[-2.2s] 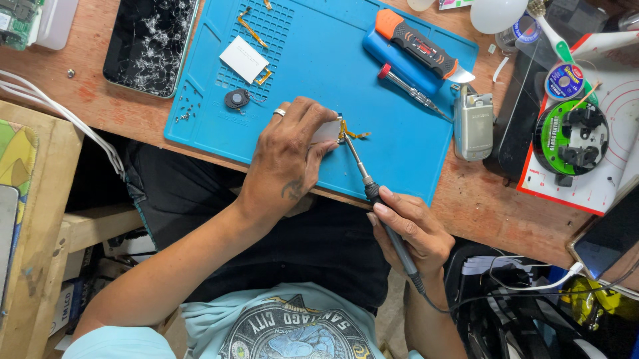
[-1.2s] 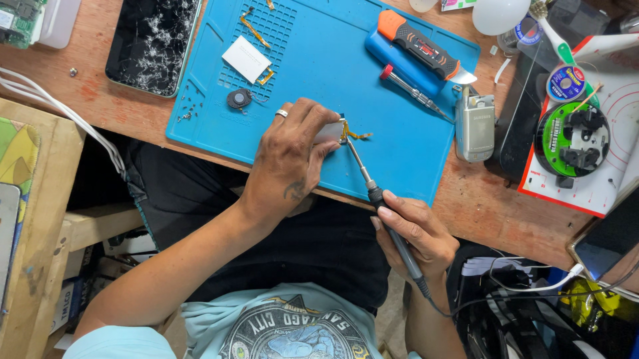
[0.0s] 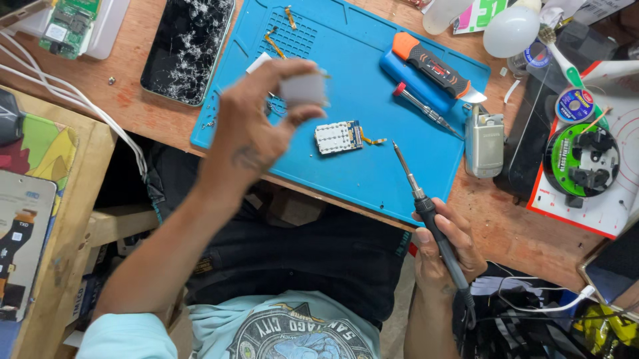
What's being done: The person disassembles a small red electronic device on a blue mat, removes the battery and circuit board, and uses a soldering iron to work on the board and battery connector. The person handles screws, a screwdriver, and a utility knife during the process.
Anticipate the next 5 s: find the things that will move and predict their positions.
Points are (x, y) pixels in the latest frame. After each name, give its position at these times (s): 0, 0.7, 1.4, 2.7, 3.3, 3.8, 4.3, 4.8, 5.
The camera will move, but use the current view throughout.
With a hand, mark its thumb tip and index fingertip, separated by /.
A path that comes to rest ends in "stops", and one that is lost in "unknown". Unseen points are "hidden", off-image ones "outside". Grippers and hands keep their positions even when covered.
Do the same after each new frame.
soldering iron with gray handle: (434, 227) (436, 226) (446, 227) stops
small white display panel: (303, 90) (270, 74) stops
small circuit board: (338, 138) (338, 138) (346, 138) hidden (349, 146) (346, 157) (348, 165) (352, 166) (351, 173)
orange flex ribbon cable: (373, 142) (373, 142) (381, 140) (368, 147) (359, 122) (361, 121) (358, 127) hidden hidden
left hand: (325, 112)/(316, 68) (262, 76)/(280, 55) (347, 145)/(344, 134) (359, 159)/(376, 131) (365, 157)/(353, 111) (356, 130)/(347, 109) (360, 132)/(359, 119) (325, 149)/(331, 134) (318, 168)/(328, 161)
right hand: (421, 230)/(438, 220) (422, 229)/(439, 219) (435, 232)/(455, 219) (440, 237)/(458, 222) (437, 234)/(456, 221) stops

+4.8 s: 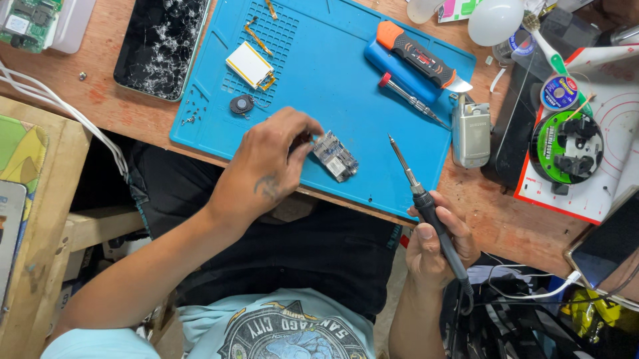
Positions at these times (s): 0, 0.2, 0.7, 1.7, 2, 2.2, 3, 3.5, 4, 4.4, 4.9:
soldering iron with gray handle: (433, 220) (433, 220) (433, 222) (413, 234) (413, 234) (409, 236) (405, 240) (405, 240) (412, 237) (409, 236) (405, 238)
small circuit board: (335, 157) (337, 165) (367, 163) (374, 148) stops
left hand: (311, 142)/(316, 126) (304, 162)/(314, 154) (332, 178)/(347, 171) (347, 169)/(350, 164) (346, 166)/(350, 161) (345, 165)/(349, 160) stops
right hand: (423, 227)/(441, 212) (422, 225)/(440, 211) (420, 225)/(438, 213) (402, 237)/(417, 222) (401, 237)/(415, 223) (398, 239)/(411, 225) (392, 239)/(403, 230) (393, 238)/(404, 229) (399, 242)/(412, 227) (396, 240)/(409, 227) (393, 238)/(405, 226)

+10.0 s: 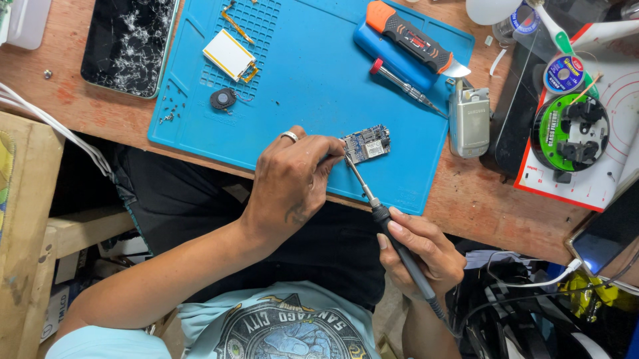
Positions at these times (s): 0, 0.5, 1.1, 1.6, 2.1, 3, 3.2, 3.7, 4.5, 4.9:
soldering iron with gray handle: (392, 233) (444, 238) (447, 227) (450, 224) (456, 226) (439, 189) stops
small circuit board: (365, 144) (361, 145) (355, 143) (347, 128) (336, 156) (354, 152) (353, 150) (353, 150) stops
orange flex ribbon cable: hidden hidden (325, 144) hidden hidden (351, 127) hidden hidden hidden hidden
left hand: (332, 160)/(336, 152) (321, 151)/(328, 143) (328, 152)/(320, 139) (328, 114)/(316, 110) (338, 120)/(354, 116) (360, 130)/(356, 121) (357, 128)/(357, 119) (354, 129)/(358, 122) (348, 135)/(360, 117) (349, 134)/(356, 121)
right hand: (382, 236)/(393, 225) (432, 239)/(452, 226) (436, 228)/(453, 215) (437, 225)/(453, 211) (446, 229)/(460, 213) (429, 195)/(437, 177) stops

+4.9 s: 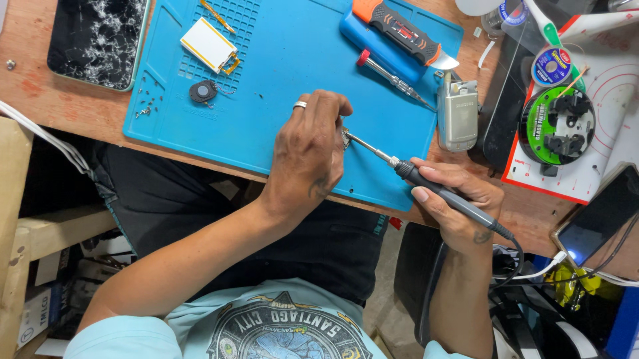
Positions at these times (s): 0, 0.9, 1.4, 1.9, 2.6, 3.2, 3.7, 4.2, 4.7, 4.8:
soldering iron with gray handle: (425, 182) (426, 182) (425, 184) (425, 182) (429, 182) (462, 182) (476, 143) (453, 166) (441, 164) (439, 164)
left hand: (336, 128)/(343, 114) (350, 127)/(346, 105) (341, 123)/(342, 104) (341, 120)/(342, 109) (331, 125)/(341, 112) (343, 121)/(339, 112) stops
right hand: (418, 190)/(425, 170) (418, 189)/(426, 169) (419, 191)/(427, 170) (420, 189)/(427, 167) (424, 189)/(429, 169) (457, 189)/(460, 169) (474, 150)/(484, 128) (449, 164)/(455, 153) (433, 157)/(439, 152) (431, 157)/(437, 151)

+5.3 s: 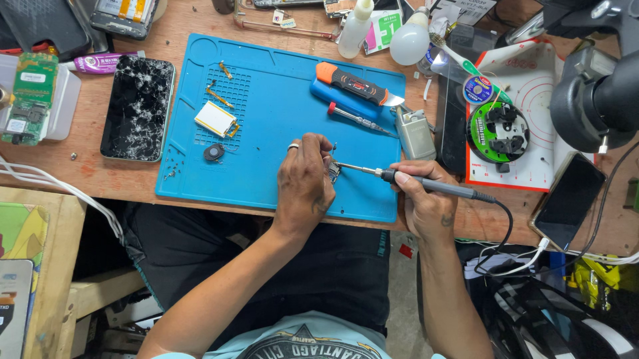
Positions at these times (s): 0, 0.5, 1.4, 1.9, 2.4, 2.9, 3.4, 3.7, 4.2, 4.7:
soldering iron with gray handle: (409, 181) (407, 181) (408, 184) (407, 183) (407, 184) (409, 183) (407, 183) (406, 184) (410, 185) (423, 182)
orange flex ribbon cable: (333, 150) (333, 149) (332, 151) (332, 150) (333, 150) (332, 150) (333, 151) (333, 150) (333, 149) (322, 142)
right hand: (401, 175)/(404, 170) (399, 177)/(403, 170) (399, 180)/(403, 175) (399, 178)/(402, 173) (399, 180)/(403, 175) (399, 180)/(403, 175) (399, 180)/(403, 174) (397, 180)/(402, 173) (400, 181)/(406, 176) (417, 177)/(421, 172)

